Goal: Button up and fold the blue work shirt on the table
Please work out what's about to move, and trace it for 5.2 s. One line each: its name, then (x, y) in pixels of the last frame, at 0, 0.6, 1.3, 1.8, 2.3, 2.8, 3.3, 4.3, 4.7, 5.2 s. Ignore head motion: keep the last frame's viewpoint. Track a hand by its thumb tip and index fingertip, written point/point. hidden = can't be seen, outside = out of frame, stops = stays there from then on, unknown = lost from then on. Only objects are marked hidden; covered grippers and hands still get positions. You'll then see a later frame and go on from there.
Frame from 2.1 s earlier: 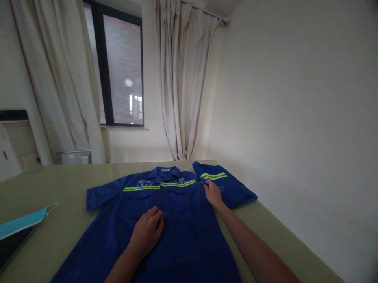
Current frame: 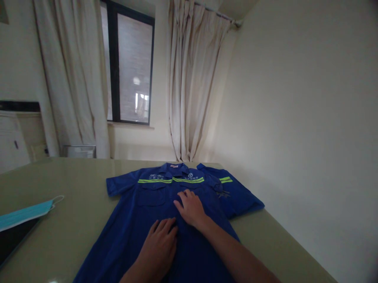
blue short-sleeved work shirt: (168, 212) (168, 204) (174, 206) stops
left hand: (174, 240)/(182, 228) (178, 231)/(181, 220) (178, 257)/(181, 236) (182, 246)/(186, 252) (185, 245)/(188, 241) (177, 244)/(185, 242) (178, 237)/(184, 238) (178, 235)/(183, 233) (182, 232)/(181, 234) (181, 233)/(178, 231)
right hand: (175, 201)/(177, 195) (178, 194)/(174, 192) (188, 229)/(185, 221) (193, 220)/(194, 217) (188, 227)/(193, 228) (188, 237)/(184, 236) (191, 241)/(182, 237) (185, 237)/(183, 236) (185, 237)/(182, 238) (185, 236)/(181, 239)

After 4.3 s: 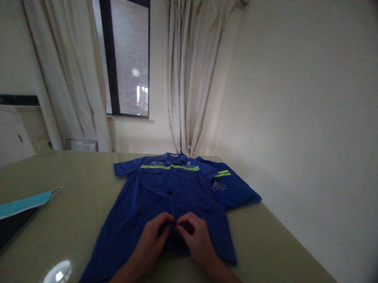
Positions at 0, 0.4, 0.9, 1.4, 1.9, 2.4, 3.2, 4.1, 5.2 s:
left hand: (171, 226)/(176, 224) (174, 223)/(174, 224) (174, 223)/(172, 222) (169, 223)/(168, 219) (175, 219)/(172, 228) (170, 221)/(165, 228) (166, 227)/(170, 211) (169, 219)/(173, 221) (168, 215)/(172, 214)
right hand: (177, 228)/(176, 227) (178, 227)/(174, 228) (177, 227)/(174, 229) (177, 237)/(166, 236) (174, 229)/(178, 231) (175, 231)/(175, 232) (168, 226)/(176, 218) (180, 213)/(181, 216) (178, 218)/(172, 216)

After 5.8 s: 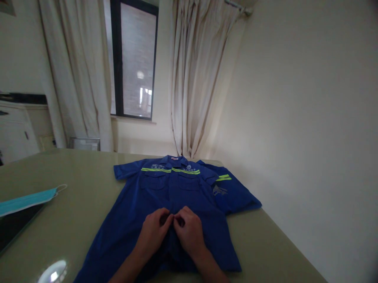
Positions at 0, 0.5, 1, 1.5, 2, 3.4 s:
left hand: (172, 215)/(172, 220) (170, 213)/(167, 218) (168, 219)/(173, 217) (163, 223)/(166, 213) (170, 204)/(171, 205) (169, 203)/(174, 205)
right hand: (177, 218)/(174, 222) (174, 217)/(171, 219) (175, 215)/(174, 220) (172, 206)/(173, 205) (178, 201)/(175, 202) (176, 204)/(173, 203)

